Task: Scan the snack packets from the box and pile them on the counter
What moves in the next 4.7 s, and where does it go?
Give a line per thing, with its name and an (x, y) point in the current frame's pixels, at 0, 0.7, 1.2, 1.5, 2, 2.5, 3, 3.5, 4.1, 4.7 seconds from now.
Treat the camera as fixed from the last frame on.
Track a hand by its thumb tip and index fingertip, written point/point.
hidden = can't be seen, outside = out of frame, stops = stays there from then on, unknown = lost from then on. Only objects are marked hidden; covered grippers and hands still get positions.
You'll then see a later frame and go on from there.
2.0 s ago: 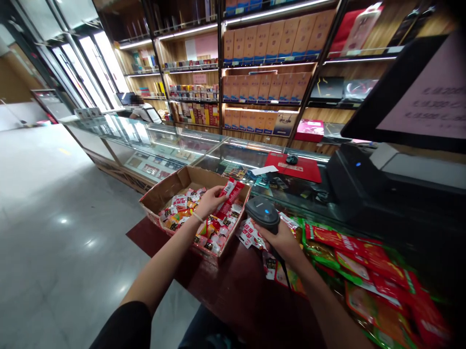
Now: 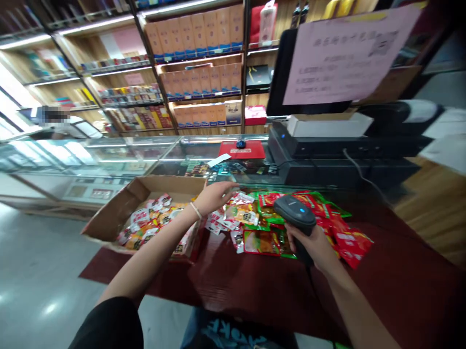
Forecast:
black barcode scanner: (295, 214) (171, 206) (174, 206) (182, 201) (201, 209) (205, 223) (223, 218) (286, 217) (255, 213) (165, 216)
small pink and white snack packet: hidden hidden (150, 208) (152, 204) (152, 203) (165, 209) (180, 204) (246, 200) hidden hidden
left hand: (234, 194)/(239, 188) (148, 216)/(150, 214) (151, 231)/(156, 225) (146, 208)/(146, 210) (145, 190)/(150, 198) (150, 188)/(158, 198) (178, 186)/(182, 200) (249, 189)/(243, 199) (185, 194)/(187, 191) (132, 233)/(136, 228)
right hand: (283, 226)/(289, 234) (165, 219)/(174, 217) (169, 218)/(179, 219) (175, 212)/(183, 215) (193, 223)/(203, 229) (199, 242)/(211, 243) (219, 233)/(228, 236) (278, 229)/(281, 231) (247, 226)/(254, 232) (160, 230)/(175, 229)

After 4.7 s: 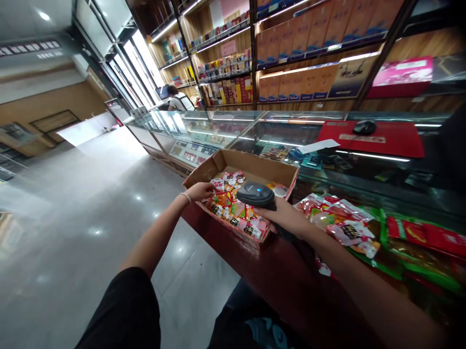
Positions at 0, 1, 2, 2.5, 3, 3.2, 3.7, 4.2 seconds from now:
black barcode scanner: (256, 197) (274, 199) (319, 222) (320, 228) (320, 233) (345, 241) outside outside
yellow and white snack packet: hidden (229, 169) (249, 179) (262, 188) (261, 184) (265, 184) (371, 240) (377, 241)
left hand: (213, 196)/(216, 193) (226, 176)/(223, 175) (257, 173)/(269, 172) (267, 183)/(270, 184) (262, 184)/(265, 179) (269, 187)/(271, 185) (373, 242)/(388, 234) (392, 265)/(412, 255)
right hand: (251, 211)/(263, 215) (265, 212)/(278, 222) (304, 238)/(316, 243) (307, 242)/(319, 250) (309, 248)/(309, 241) (331, 257)/(333, 254) outside (458, 320)/outside

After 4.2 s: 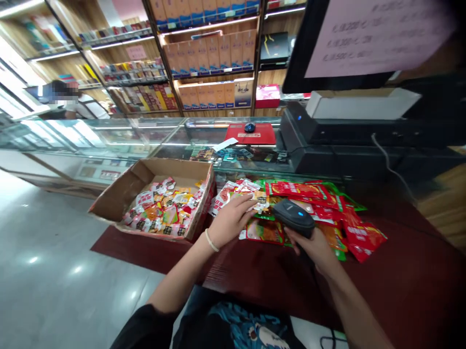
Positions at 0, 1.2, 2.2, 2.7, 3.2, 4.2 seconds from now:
black barcode scanner: (294, 219) (213, 194) (214, 203) (204, 218) (260, 210) (316, 218)
red-edged orange snack packet: hidden (178, 212) (153, 198) (153, 198) (203, 200) (273, 240)
left hand: (253, 213)/(261, 202) (169, 211)/(168, 211) (152, 176)/(159, 171) (150, 178)/(157, 174) (205, 180)/(205, 186) (270, 214)/(275, 210)
right hand: (283, 228)/(290, 238) (206, 205)/(210, 202) (209, 217)/(212, 217) (202, 232)/(196, 221) (255, 223)/(254, 215) (304, 228)/(310, 237)

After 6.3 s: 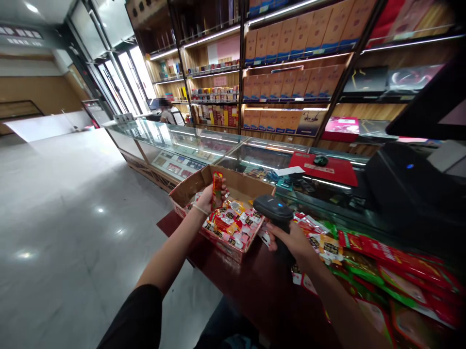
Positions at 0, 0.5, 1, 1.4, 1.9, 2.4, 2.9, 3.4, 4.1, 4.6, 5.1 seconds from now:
black barcode scanner: (274, 211) (310, 222) (317, 225) (334, 225) outside (418, 234) (268, 208) (236, 200) (253, 201) (326, 231) (402, 280)
red-edged orange snack packet: (217, 191) (247, 197) (254, 199) (254, 199) (322, 293) (307, 284) stops
long white and red snack packet: hidden hidden hidden hidden hidden hidden hidden hidden (210, 179) (257, 184) (273, 189)
left hand: (223, 183)/(225, 182) (247, 179)/(262, 188) (269, 200)/(267, 197) (270, 200)/(269, 198) (328, 294)/(345, 291) (327, 290)/(338, 277) (210, 203)/(213, 199) (210, 208)/(204, 204) (207, 179)/(210, 180) (267, 194)/(262, 193) (301, 208)/(297, 202)
right hand: (264, 224)/(272, 233) (300, 233)/(303, 242) (309, 236)/(314, 247) (324, 238)/(330, 247) (454, 253)/(441, 250) (392, 246)/(393, 258) (262, 222)/(271, 228) (234, 212)/(239, 212) (246, 214)/(255, 216) (311, 239)/(315, 233) unknown

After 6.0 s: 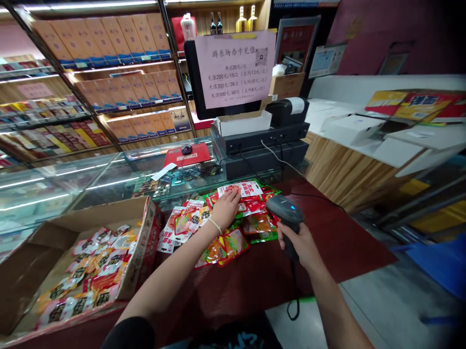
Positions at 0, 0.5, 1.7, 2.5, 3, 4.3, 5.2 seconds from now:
black barcode scanner: (285, 213) (243, 207) (91, 245) (91, 245) (90, 243) (98, 249) (260, 224)
small pink and white snack packet: hidden hidden hidden (57, 254) (37, 262) (61, 247) (218, 226)
left hand: (239, 205)/(242, 195) (198, 210)/(203, 202) (47, 321)/(69, 293) (38, 259)/(42, 266) outside/(34, 247) (44, 250)/(39, 251) (214, 231)/(219, 230)
right hand: (277, 222)/(281, 229) (234, 221)/(242, 226) (82, 265)/(103, 258) (84, 261)/(103, 256) (83, 261)/(104, 257) (88, 271)/(105, 259) (252, 235)/(254, 234)

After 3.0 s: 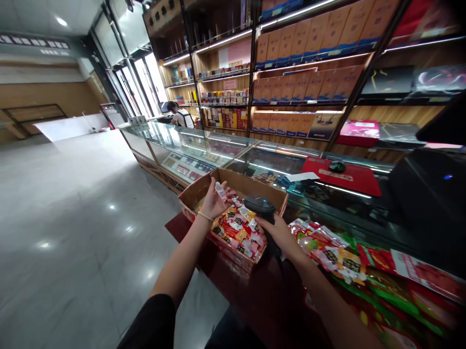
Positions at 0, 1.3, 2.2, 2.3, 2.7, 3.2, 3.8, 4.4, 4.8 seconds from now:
black barcode scanner: (260, 207) (271, 219) outside outside outside (343, 246) (309, 215) (338, 219) (354, 223)
small pink and white snack packet: (221, 192) (228, 191) (387, 306) (379, 314) (363, 328) stops
small pink and white snack packet: hidden hidden hidden hidden hidden hidden (263, 224) (278, 183) (274, 195)
left hand: (216, 179)/(228, 184) (227, 188)/(224, 187) (398, 315)/(409, 323) (386, 331)/(401, 342) (373, 335)/(396, 337) (257, 211)/(262, 208) (254, 228)/(258, 222) (270, 183)/(269, 181) (281, 186)/(269, 186)
right hand: (255, 218)/(260, 224) (263, 231)/(267, 229) outside outside outside (331, 258)/(333, 268) (296, 225)/(303, 233) (324, 229)/(325, 239) (337, 233)/(340, 247)

